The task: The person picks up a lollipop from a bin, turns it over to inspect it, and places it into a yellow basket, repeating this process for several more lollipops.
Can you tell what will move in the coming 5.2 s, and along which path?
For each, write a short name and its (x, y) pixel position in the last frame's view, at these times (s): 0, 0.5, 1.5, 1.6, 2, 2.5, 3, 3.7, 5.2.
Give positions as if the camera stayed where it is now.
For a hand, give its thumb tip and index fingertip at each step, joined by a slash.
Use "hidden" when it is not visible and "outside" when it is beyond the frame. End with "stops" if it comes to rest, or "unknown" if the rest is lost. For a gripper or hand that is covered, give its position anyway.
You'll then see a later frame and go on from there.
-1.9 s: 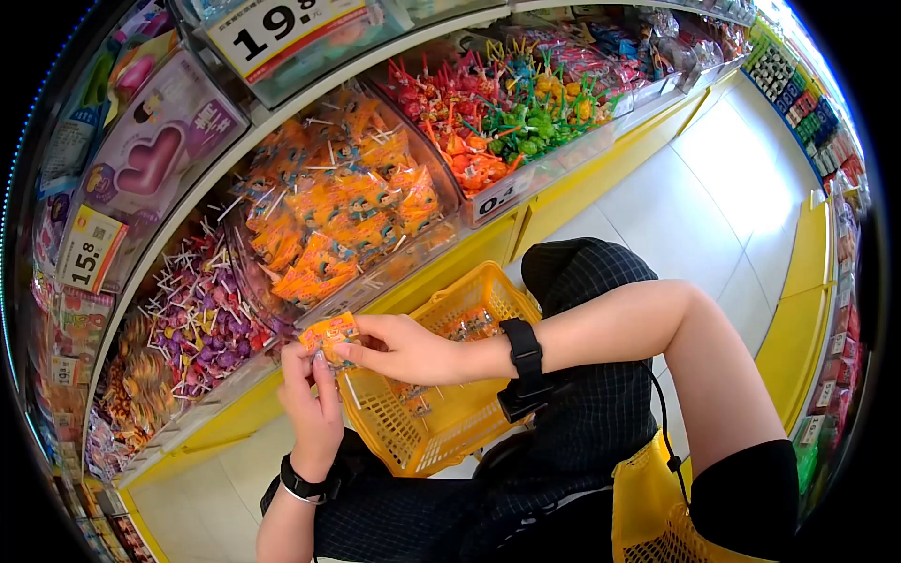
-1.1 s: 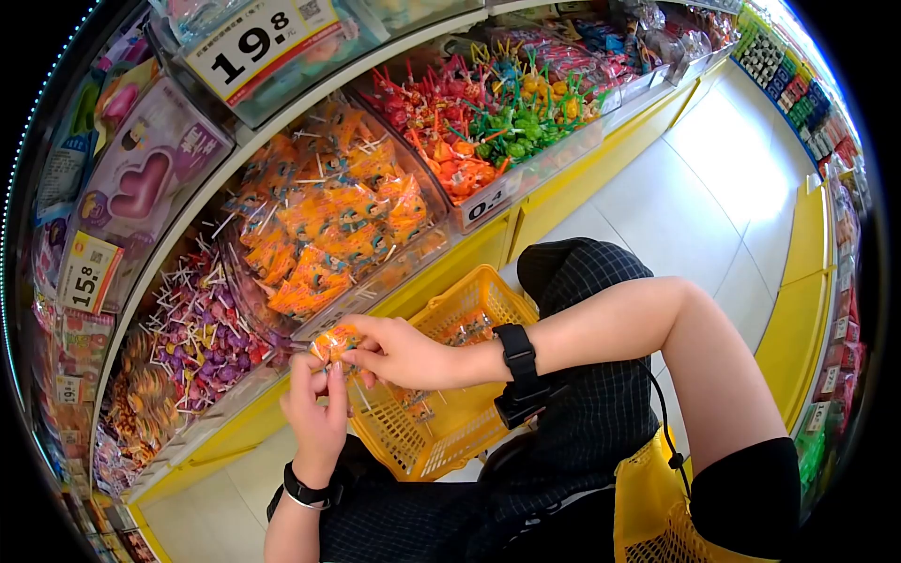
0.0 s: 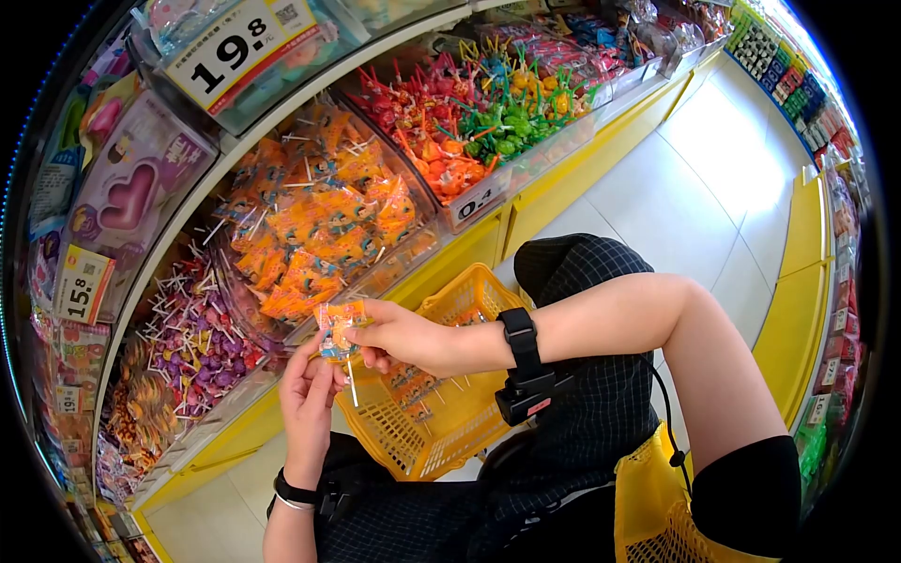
orange-wrapped cartoon lollipop: (342, 328) (298, 355) (258, 390) (261, 387) (256, 385) (251, 385) (242, 397) (276, 385) (280, 377)
left hand: (324, 358)/(321, 326) (341, 359)/(325, 340) (350, 363)/(357, 361) (351, 362)/(357, 362) (345, 363)/(354, 373) (335, 361)/(346, 363) (337, 365)/(332, 347) (335, 371)/(328, 368) (330, 367)/(319, 362)
right hand: (341, 326)/(336, 326) (346, 341)/(351, 343) (345, 347)/(335, 337) (346, 344)/(336, 337) (345, 341)/(341, 338) (342, 342)/(340, 336) (340, 353)/(331, 349) (343, 376)/(315, 357) (350, 352)/(343, 337)

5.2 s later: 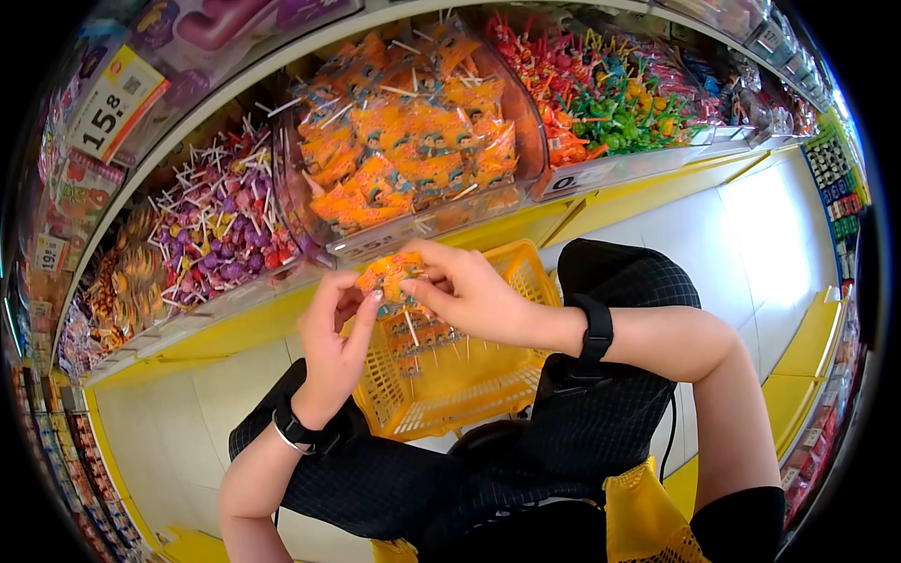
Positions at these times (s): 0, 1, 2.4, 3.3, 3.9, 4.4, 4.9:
orange-wrapped cartoon lollipop: (393, 279) (403, 339) (413, 358) stops
orange-wrapped cartoon lollipop: hidden hidden hidden (373, 187) (373, 187) (368, 195) (381, 268)
left hand: (377, 292)/(366, 282) (402, 337)/(397, 334) (406, 352)/(403, 359) (437, 318)/(437, 308) (352, 216)/(354, 197) (341, 216)/(332, 211) (329, 262)/(320, 251)
right hand: (407, 282)/(403, 263) (462, 310)/(458, 309) (488, 324)/(475, 312) (469, 302)/(466, 292) (454, 256)/(450, 247) (439, 233)/(426, 180) (390, 288)/(399, 275)

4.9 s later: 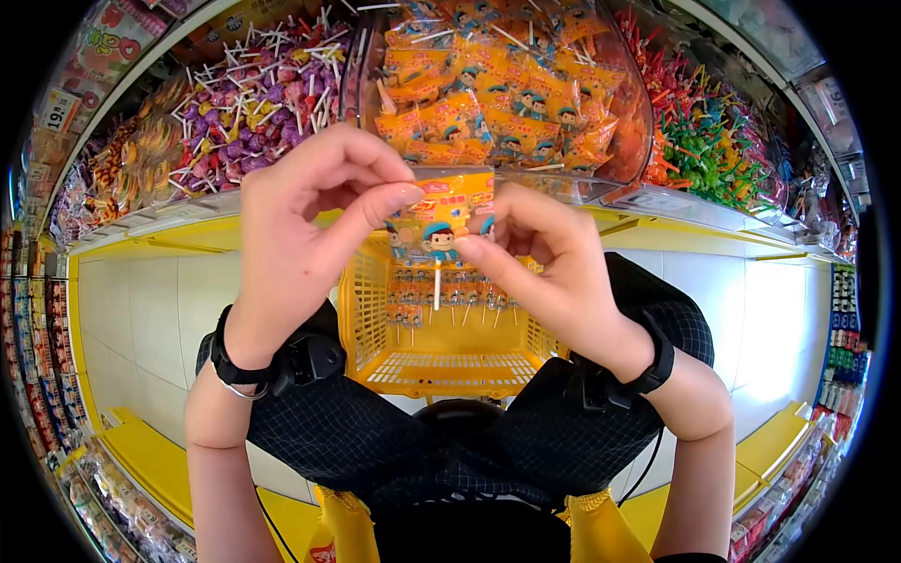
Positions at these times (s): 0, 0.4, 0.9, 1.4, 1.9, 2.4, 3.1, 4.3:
orange-wrapped cartoon lollipop: (441, 218) (442, 186) (447, 203) (453, 203) (447, 211) (452, 219) (458, 214) hidden
left hand: (394, 193)/(388, 176) (423, 193)/(434, 153) (434, 211)/(440, 175) (425, 219)/(417, 192) (416, 204)/(415, 170) (421, 208)/(430, 184) (434, 224)/(432, 193) (441, 387)/(453, 372)
right hand: (455, 249)/(468, 236) (467, 207)/(475, 204) (471, 204)/(473, 208) (476, 212)/(491, 206) (468, 217)/(475, 209) (473, 216)/(478, 203) (479, 216)/(484, 208) (415, 387)/(380, 369)

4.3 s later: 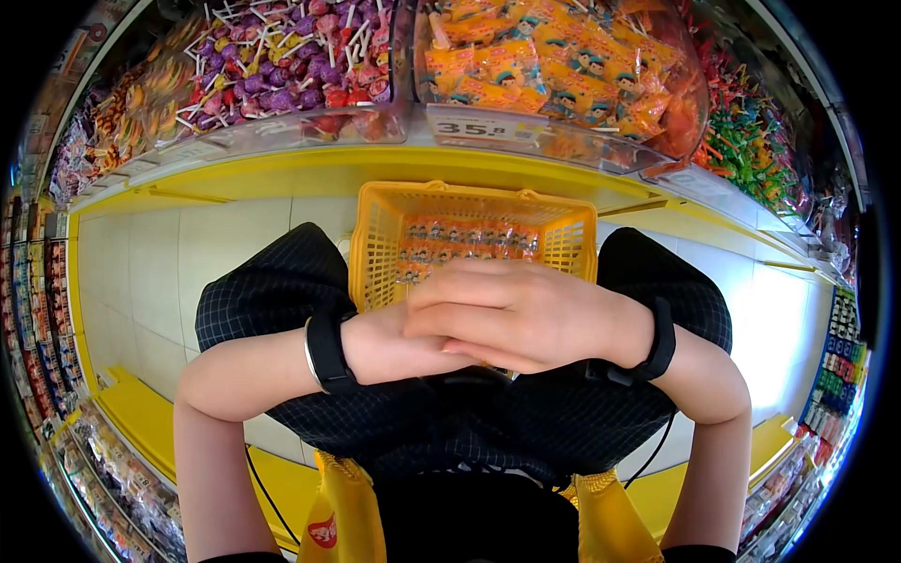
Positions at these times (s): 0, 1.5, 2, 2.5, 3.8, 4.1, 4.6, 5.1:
orange-wrapped cartoon lollipop: hidden hidden hidden hidden (532, 55) (512, 85) (513, 187) (514, 169)
left hand: (474, 351)/(484, 335) (437, 278)/(432, 266) (436, 275)/(430, 274) (439, 263)/(427, 272) (519, 170)/(571, 108) (482, 123)/(466, 47) (494, 174)/(480, 156) (486, 156)/(476, 144)
right hand: (456, 349)/(420, 326) (532, 247)/(532, 231) (565, 275)/(558, 246) (576, 218)/(570, 208) (567, 54)/(576, 39) (563, 98)/(574, 96) (528, 155)/(568, 146) (536, 154)/(543, 128)

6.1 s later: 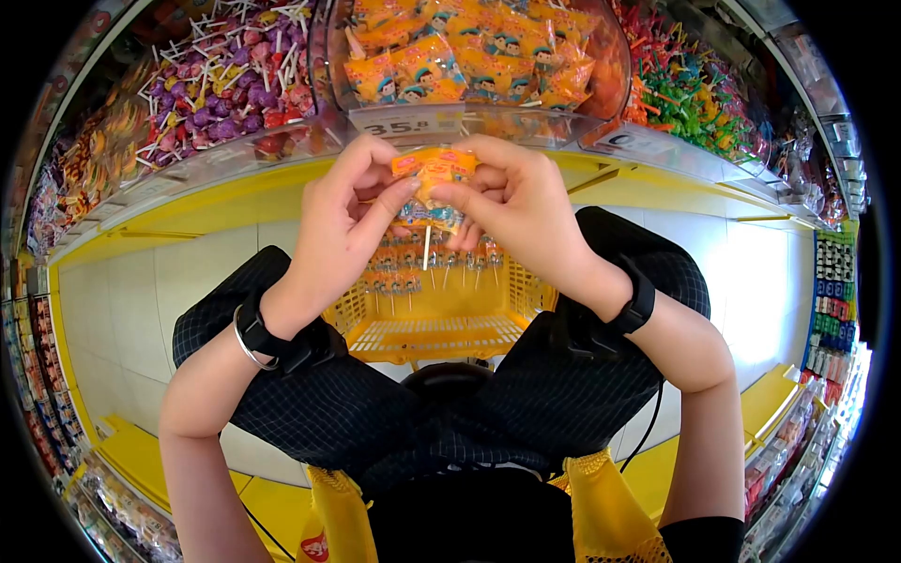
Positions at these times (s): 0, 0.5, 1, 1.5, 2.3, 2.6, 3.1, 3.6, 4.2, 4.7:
orange-wrapped cartoon lollipop: (432, 187) (431, 212) (442, 253) (409, 281) (421, 283) stops
orange-wrapped cartoon lollipop: hidden hidden hidden hidden hidden hidden hidden (432, 68) (436, 68) (447, 84)
left hand: (411, 181)/(401, 171) (436, 219)/(431, 189) (451, 272)/(456, 245) (424, 264)/(420, 255) (418, 280)/(403, 281) (422, 284)/(408, 285) (433, 193)/(432, 191) (396, 64)/(405, 43) (412, 87)/(406, 72) (446, 103)/(431, 79)
right hand: (437, 186)/(439, 165) (446, 217)/(468, 206) (471, 277)/(455, 268) (516, 243)/(500, 228) (548, 235)/(538, 219) (546, 223)/(535, 205) (508, 132)/(499, 107) (469, 72)/(466, 47) (473, 80)/(465, 68) (486, 85)/(490, 76)

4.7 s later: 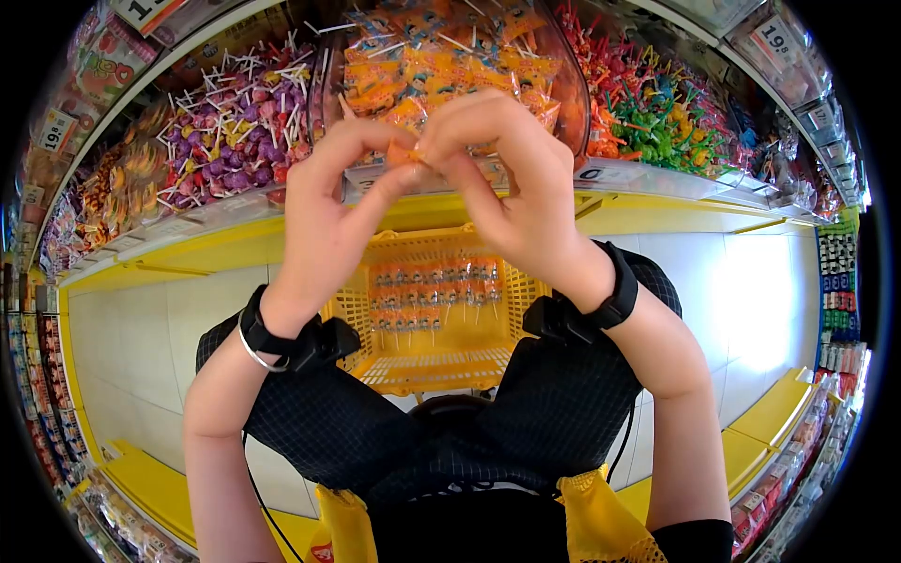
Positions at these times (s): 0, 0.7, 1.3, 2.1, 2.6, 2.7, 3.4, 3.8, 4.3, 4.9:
orange-wrapped cartoon lollipop: (410, 155) (391, 202) (398, 213) (398, 232) (395, 235) (382, 215) (379, 201) (374, 222) (371, 240) (380, 218)
left hand: (414, 167)/(402, 147) (375, 182)/(363, 183) (383, 194)/(375, 196) (399, 201)/(400, 189) (394, 207)/(403, 200) (376, 188)/(386, 181) (363, 182)/(370, 172) (391, 233)/(387, 179) (401, 258)/(401, 210) (365, 199)/(379, 189)
right hand: (437, 153)/(434, 151) (404, 189)/(412, 186) (438, 205)/(414, 182) (422, 206)/(417, 198) (417, 203)/(428, 180) (403, 230)/(412, 216) (416, 229)/(424, 236) (420, 239)/(425, 252) (428, 237)/(438, 248) (411, 245)/(425, 253)

